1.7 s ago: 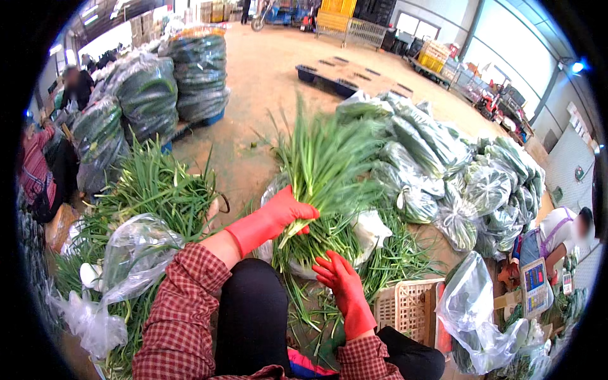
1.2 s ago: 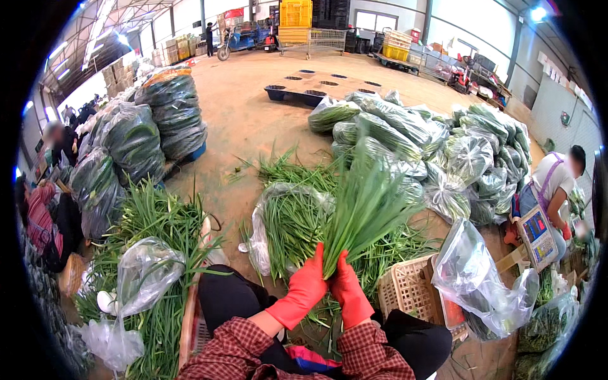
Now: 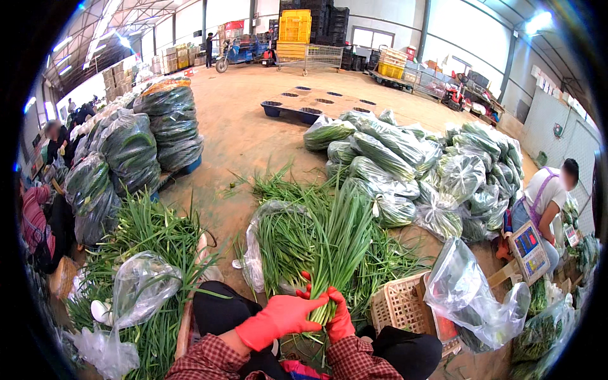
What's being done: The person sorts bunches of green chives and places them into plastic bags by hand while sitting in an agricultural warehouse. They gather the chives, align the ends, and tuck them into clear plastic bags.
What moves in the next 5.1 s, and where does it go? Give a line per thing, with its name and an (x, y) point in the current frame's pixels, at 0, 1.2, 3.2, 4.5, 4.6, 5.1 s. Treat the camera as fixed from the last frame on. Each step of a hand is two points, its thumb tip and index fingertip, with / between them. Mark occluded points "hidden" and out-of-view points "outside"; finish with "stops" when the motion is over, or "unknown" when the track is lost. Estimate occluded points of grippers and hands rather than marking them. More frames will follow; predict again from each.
bunch of green chives: (340, 252) (347, 265) (466, 312) (464, 296) (462, 292) (459, 287)
clear plastic bag of chives: (472, 296) (472, 296) (476, 293) (467, 304) (461, 303) (458, 291)
left hand: (318, 326)/(323, 297) (294, 282)/(294, 273) (496, 223)/(496, 224) (483, 259)/(487, 249) (469, 257)/(474, 246) (317, 209)/(317, 207)
right hand: (333, 293)/(313, 280) (356, 280)/(320, 264) (512, 313)/(507, 309) (478, 294)/(481, 289) (471, 295)/(474, 293) (488, 243)/(483, 230)

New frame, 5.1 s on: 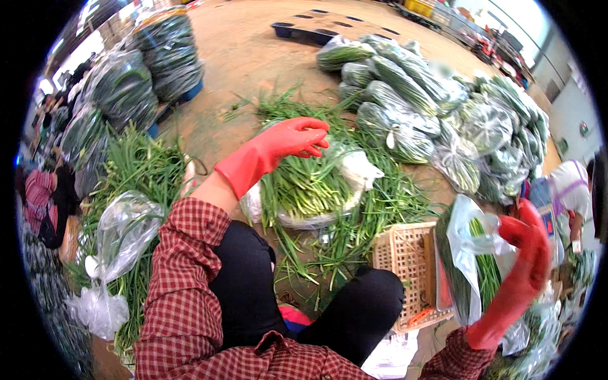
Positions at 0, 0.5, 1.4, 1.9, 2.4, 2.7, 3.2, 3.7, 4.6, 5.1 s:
clear plastic bag of chives: (470, 256) (463, 245) stops
bunch of green chives: hidden hidden (268, 203) (251, 213) (252, 199) (253, 202) (241, 203) (238, 200) (238, 195) (246, 198)
left hand: (325, 132)/(327, 130) (264, 226)/(263, 227) (277, 212)/(287, 216) (253, 211)/(260, 213) (271, 226)/(272, 226) (265, 221)/(270, 222) (258, 221)/(264, 219) (251, 218)/(256, 216) (246, 222)/(256, 210) (253, 220)/(266, 219)
right hand: (533, 229)/(528, 207) (309, 241)/(313, 239) (284, 196)/(288, 195) (292, 256)/(296, 256) (275, 225)/(272, 237) (288, 214)/(283, 227) (271, 242)/(274, 241) (281, 208)/(285, 199) (271, 218)/(272, 217) (271, 217)/(271, 218)

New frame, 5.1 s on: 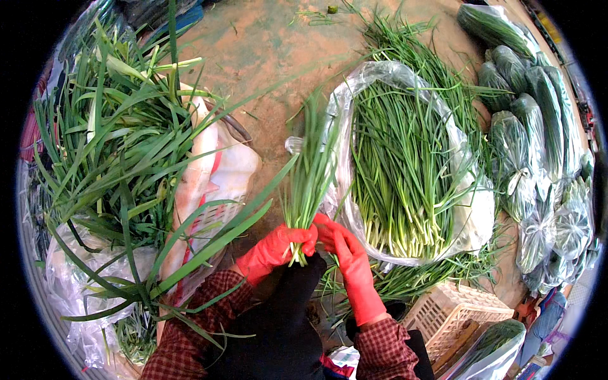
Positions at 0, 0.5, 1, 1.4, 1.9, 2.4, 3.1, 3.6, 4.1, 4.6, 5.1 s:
bunch of green chives: (306, 180) (336, 174) (301, 172) (341, 165) (480, 121) (350, 193) (330, 196) (345, 199) (337, 203) (337, 204) (278, 174)
left hand: (307, 232)/(324, 224) (333, 255)/(333, 256) (317, 225)/(326, 226) (341, 229)/(354, 217) (459, 195)/(448, 181) (361, 240)/(362, 230) (346, 239)/(352, 231) (345, 248)/(353, 244) (341, 252)/(347, 250) (337, 243)/(344, 242) (292, 214)/(291, 202)
right hand: (336, 233)/(332, 222) (306, 224)/(335, 206) (451, 212)/(458, 205) (484, 221)/(492, 211) (462, 234)/(472, 221) (445, 242)/(442, 230) (423, 237)/(410, 235) (386, 247)/(377, 250) (360, 233)/(350, 238) (338, 267)/(348, 270) (329, 284)/(339, 284)

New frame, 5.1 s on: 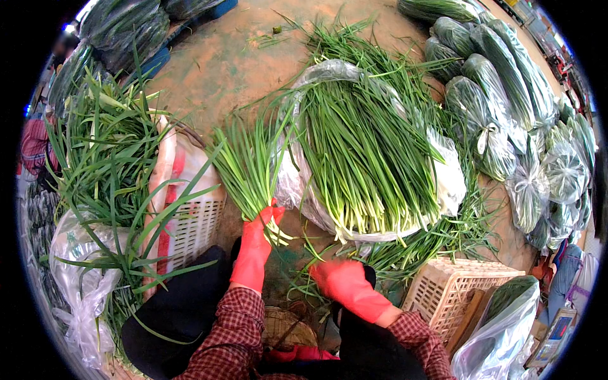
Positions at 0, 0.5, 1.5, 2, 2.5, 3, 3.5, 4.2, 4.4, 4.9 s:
bunch of green chives: (252, 176) (247, 150) (286, 182) (300, 182) (288, 181) (282, 179) (280, 182) (286, 176) (299, 181) (263, 161)
left hand: (268, 209)/(268, 199) (290, 214)/(289, 180) (306, 224)/(309, 211) (312, 222)/(318, 222) (289, 224)/(305, 209) (277, 220)/(301, 200) (279, 225)/(303, 205) (296, 219)/(307, 208) (315, 231)/(325, 222) (298, 214)/(303, 211)
right hand: (314, 272)/(324, 272) (389, 201)/(394, 189) (355, 195)/(363, 199) (323, 236)/(328, 231) (316, 248)/(310, 256) (338, 301)/(338, 300) (307, 252)/(305, 252) (322, 243)/(315, 245) (315, 245)/(315, 246) (360, 223)/(376, 220)

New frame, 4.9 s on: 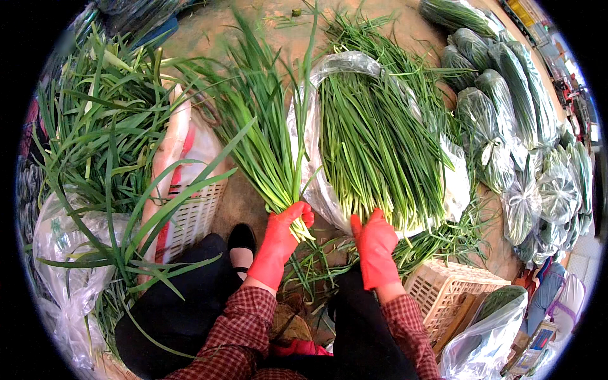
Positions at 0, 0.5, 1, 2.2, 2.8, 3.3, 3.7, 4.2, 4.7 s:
bunch of green chives: (266, 147) (270, 155) (281, 165) (296, 165) (288, 155) (316, 173) (304, 187) (269, 167) (285, 165)
left hand: (299, 206)/(304, 203) (298, 205)/(306, 198) (303, 211)/(307, 203) (323, 212)/(322, 208) (305, 219)/(313, 196) (342, 231)/(344, 227) (314, 239)/(321, 227) (290, 220)/(301, 200) (303, 217)/(314, 199)
right hand: (357, 218)/(373, 216) (386, 205)/(377, 205) (342, 209)/(349, 212) (352, 213)/(368, 207) (389, 207)/(380, 206) (345, 240)/(353, 233) (348, 227)/(345, 229) (376, 197)/(374, 199) (430, 209)/(428, 216)

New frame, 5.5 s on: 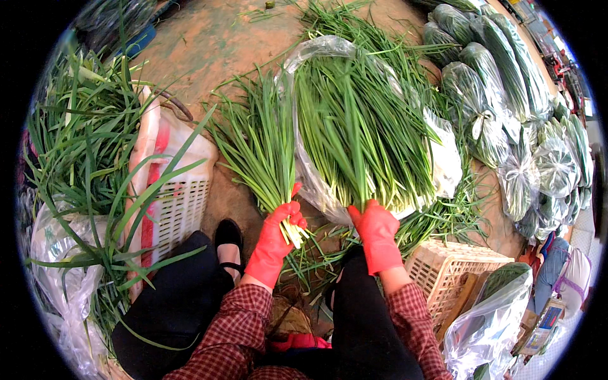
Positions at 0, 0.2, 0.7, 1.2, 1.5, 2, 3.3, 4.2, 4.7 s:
bunch of green chives: (266, 157) (265, 161) (292, 164) (307, 133) (363, 121) (408, 121) (436, 91) (110, 62) outside
left hand: (288, 208)/(298, 187) (286, 212)/(296, 187) (322, 216)/(327, 206) (339, 197)/(346, 183) (380, 245)/(388, 222) (378, 306)/(394, 273) (421, 208)/(412, 188) (329, 350)/(338, 294) (383, 206)/(374, 198)
right hand: (353, 207)/(372, 208) (385, 210)/(383, 214) (361, 212)/(364, 217) (340, 245)/(344, 232) (447, 259)/(438, 236) (545, 204)/(534, 199) (380, 258)/(377, 247) unknown

